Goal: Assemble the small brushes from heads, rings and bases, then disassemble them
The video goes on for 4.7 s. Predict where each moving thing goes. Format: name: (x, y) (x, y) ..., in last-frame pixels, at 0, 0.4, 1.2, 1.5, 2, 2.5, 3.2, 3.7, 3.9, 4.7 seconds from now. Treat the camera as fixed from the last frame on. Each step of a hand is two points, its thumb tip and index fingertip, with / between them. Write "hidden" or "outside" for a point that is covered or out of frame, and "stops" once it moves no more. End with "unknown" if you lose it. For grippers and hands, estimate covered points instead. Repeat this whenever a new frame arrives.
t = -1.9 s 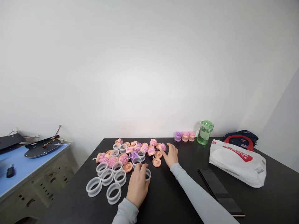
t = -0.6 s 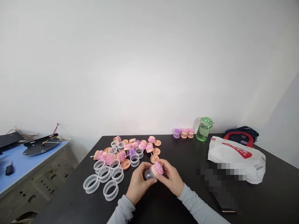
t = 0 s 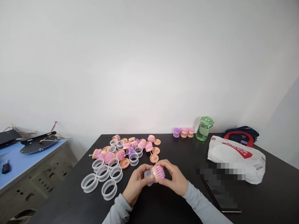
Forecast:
pink brush head: (159, 173) (159, 172) (156, 170) (157, 171) (157, 172) (159, 174) (153, 169) (138, 166) (138, 166) (143, 168)
clear plastic ring: (149, 177) (149, 174) (148, 173) (148, 173) (149, 173) (151, 176) (148, 173) (146, 163) (147, 164) (151, 170)
peach round brush base: (154, 159) (154, 159) (154, 159) (154, 159) (154, 159) (154, 159) (154, 159) (153, 160) (156, 162) (156, 169)
left hand: (156, 177)/(156, 171) (157, 178)/(154, 171) (157, 178)/(150, 168) (158, 181)/(151, 169) (159, 183)/(151, 169) (158, 187)/(154, 170) (151, 180)/(152, 165) (146, 167)/(139, 159) (147, 168)/(141, 161) (150, 169)/(147, 165)
right hand: (158, 182)/(156, 168) (156, 180)/(159, 173) (158, 178)/(158, 158) (159, 175)/(158, 160) (158, 175)/(158, 161) (160, 166)/(159, 165) (155, 169)/(156, 160) (152, 163)/(154, 159) (156, 168)/(155, 160) (154, 179)/(152, 161)

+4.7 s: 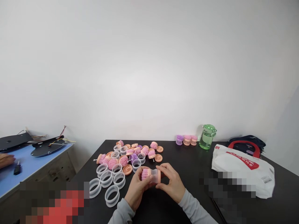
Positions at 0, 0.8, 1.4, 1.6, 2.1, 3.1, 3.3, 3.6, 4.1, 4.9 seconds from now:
pink brush head: (146, 174) (146, 176) (147, 185) (146, 184) (149, 177) (148, 176) (146, 176) (148, 177) (151, 182) (150, 179)
clear plastic ring: (154, 176) (153, 178) (153, 181) (151, 182) (158, 178) (154, 179) (154, 180) (156, 179) (160, 182) (158, 179)
peach round brush base: (159, 176) (158, 178) (159, 182) (157, 183) (164, 180) (161, 180) (160, 182) (161, 179) (164, 184) (162, 179)
left hand: (154, 175)/(150, 172) (152, 172)/(153, 177) (152, 170)/(155, 184) (151, 170)/(155, 184) (158, 183)/(154, 171) (153, 174)/(155, 177) (152, 173)/(153, 179) (155, 180)/(153, 177) (161, 194)/(156, 177) (159, 190)/(154, 174)
right hand: (157, 187)/(155, 168) (155, 187)/(155, 170) (160, 182)/(153, 177) (160, 185)/(151, 183) (161, 172)/(158, 172) (161, 183)/(156, 177) (158, 187)/(156, 177) (157, 187)/(157, 173) (160, 169)/(160, 182) (160, 172)/(158, 179)

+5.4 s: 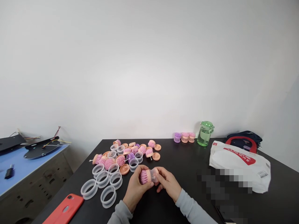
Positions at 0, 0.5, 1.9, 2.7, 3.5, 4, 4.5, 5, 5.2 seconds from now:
right hand: (155, 173)/(152, 171) (154, 175)/(152, 173) (154, 176)/(153, 171) (154, 179)/(154, 169) (156, 185)/(154, 170) (154, 177)/(154, 169) stops

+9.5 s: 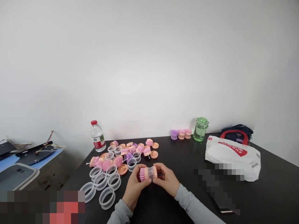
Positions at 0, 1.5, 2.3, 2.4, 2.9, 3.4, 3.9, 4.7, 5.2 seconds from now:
pink brush head: (144, 174) (152, 174) (155, 171) (155, 172) (156, 169) (158, 169) (158, 168) (168, 142) (167, 133)
clear plastic ring: (151, 173) (152, 181) (153, 179) (152, 179) (150, 173) (151, 173) (152, 173) (166, 145) (167, 136)
peach round brush base: (155, 172) hidden (151, 182) (150, 182) (146, 175) (148, 175) (148, 175) (165, 147) (166, 138)
right hand: (154, 182)/(153, 168) (151, 187)/(150, 175) (150, 186)/(152, 162) (151, 185)/(152, 161) (156, 179)/(154, 161) (155, 176)/(156, 162) (155, 178)/(156, 159) (165, 144)/(168, 137) (169, 133)/(171, 132)

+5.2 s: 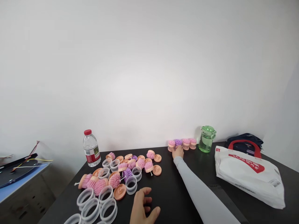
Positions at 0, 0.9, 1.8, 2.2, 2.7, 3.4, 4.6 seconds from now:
pink brush head: (149, 166) (149, 166) (151, 187) (163, 184) (162, 196) (164, 213) (161, 197)
clear plastic ring: (131, 185) (131, 185) (137, 189) (148, 196) (153, 202) (153, 214) (150, 201)
peach round brush base: (156, 170) (157, 174) (159, 175) stops
right hand: (173, 144)/(175, 142) (154, 178)/(152, 164) (154, 195)/(146, 184) (161, 192)/(160, 175) (161, 208)/(158, 186) (166, 217)/(159, 214) (162, 205)/(160, 182)

